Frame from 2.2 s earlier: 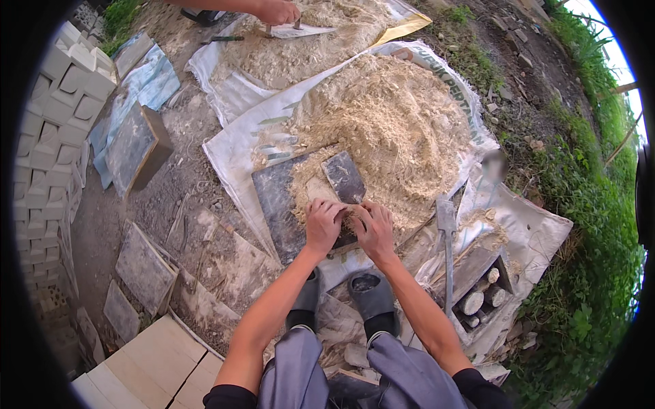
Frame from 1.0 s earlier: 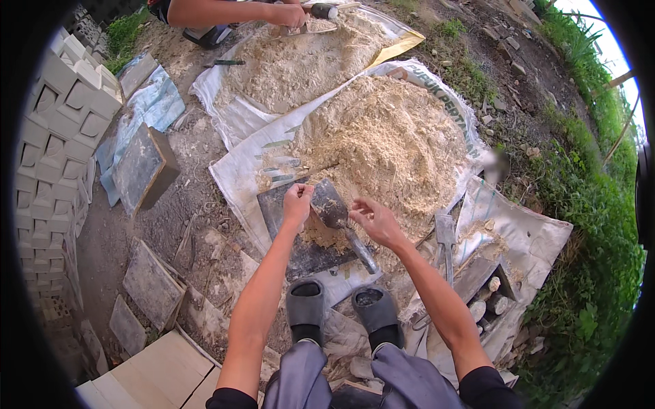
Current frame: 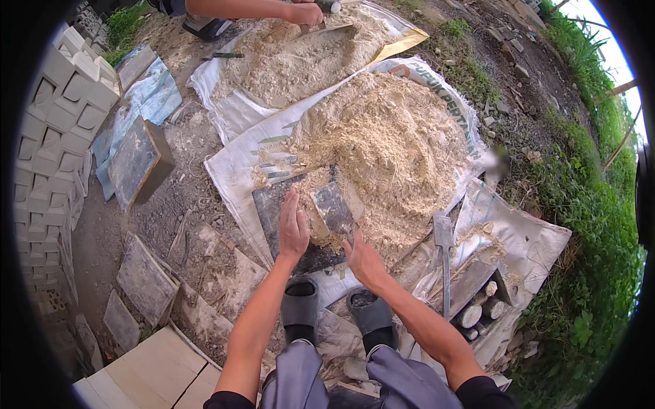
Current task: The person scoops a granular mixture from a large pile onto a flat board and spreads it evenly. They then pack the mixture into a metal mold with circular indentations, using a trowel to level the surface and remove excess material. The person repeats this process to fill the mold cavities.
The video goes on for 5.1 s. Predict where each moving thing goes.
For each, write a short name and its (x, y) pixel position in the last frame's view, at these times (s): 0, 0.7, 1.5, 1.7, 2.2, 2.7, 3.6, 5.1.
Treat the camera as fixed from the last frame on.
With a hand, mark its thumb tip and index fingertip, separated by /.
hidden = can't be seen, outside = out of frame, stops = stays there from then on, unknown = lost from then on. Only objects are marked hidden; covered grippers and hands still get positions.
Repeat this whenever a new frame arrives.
metal trowel with a square-ended blade: (340, 220) (328, 240) (323, 236) (338, 243) (339, 235) (336, 224) (381, 150) (332, 235)
left hand: (301, 210)/(297, 192) (285, 245)/(283, 225) (274, 242)/(267, 226) (274, 239)/(267, 224) (298, 222)/(289, 203) (306, 225)/(298, 204) (339, 195)/(330, 171) (290, 225)/(281, 211)
right hand: (348, 240)/(359, 236) (338, 263)/(352, 258) (335, 257)/(351, 256) (348, 262)/(363, 260) (343, 254)/(358, 253) (341, 246)/(355, 245) (390, 185)/(397, 167) (343, 257)/(357, 259)

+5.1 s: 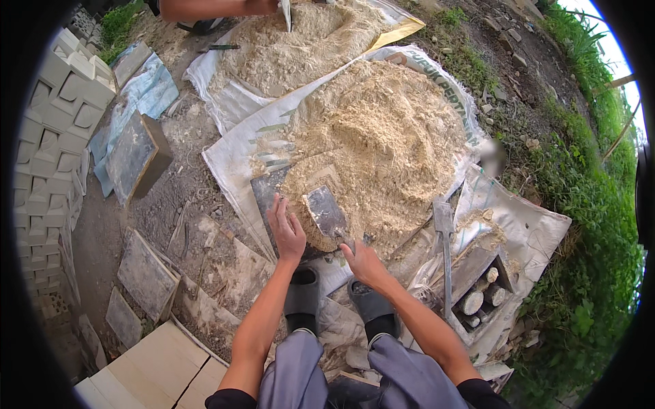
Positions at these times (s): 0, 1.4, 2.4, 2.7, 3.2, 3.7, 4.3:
metal trowel with a square-ended blade: (332, 222) (347, 206) (325, 212) (314, 212) (317, 206) (334, 202) (367, 203)
left hand: (289, 213)/(280, 200) (317, 206)/(314, 198) (270, 218)/(258, 208) (266, 222)/(259, 209) (264, 222)/(258, 209) (277, 226)/(257, 209) (286, 227)/(258, 207)
right hand: (343, 244)/(357, 246) (350, 239)/(362, 233) (336, 244)/(349, 237) (324, 246)/(340, 241) (336, 227)/(348, 226) (344, 228)/(360, 229) (375, 227)/(381, 235)

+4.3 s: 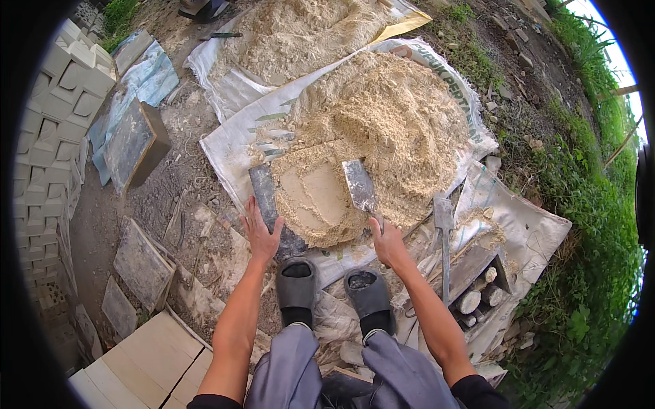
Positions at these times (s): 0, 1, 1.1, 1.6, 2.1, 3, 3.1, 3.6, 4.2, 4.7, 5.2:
metal trowel with a square-ended blade: (363, 197) (336, 203) (340, 191) (336, 191) (377, 185) (333, 204) (319, 214) (349, 193) (379, 203) (366, 209) (329, 202)
left hand: (281, 219)/(253, 199) (279, 221)/(250, 204) (279, 220)/(250, 202) (280, 219)/(252, 201) (317, 224)/(297, 197) (325, 197)/(308, 174) (322, 196)/(303, 175) (300, 187)/(286, 170) (360, 254)/(370, 234) (329, 216)/(332, 200) (302, 198)/(291, 178)
right hand: (371, 221)/(378, 230) (350, 225)/(365, 233) (353, 208)/(368, 222) (342, 217)/(360, 221) (380, 217)/(392, 209) (330, 244)/(339, 234) (323, 245)/(333, 233) (359, 225)/(363, 202) (376, 241)/(386, 227) (363, 247)/(375, 232) (335, 242)/(344, 218)

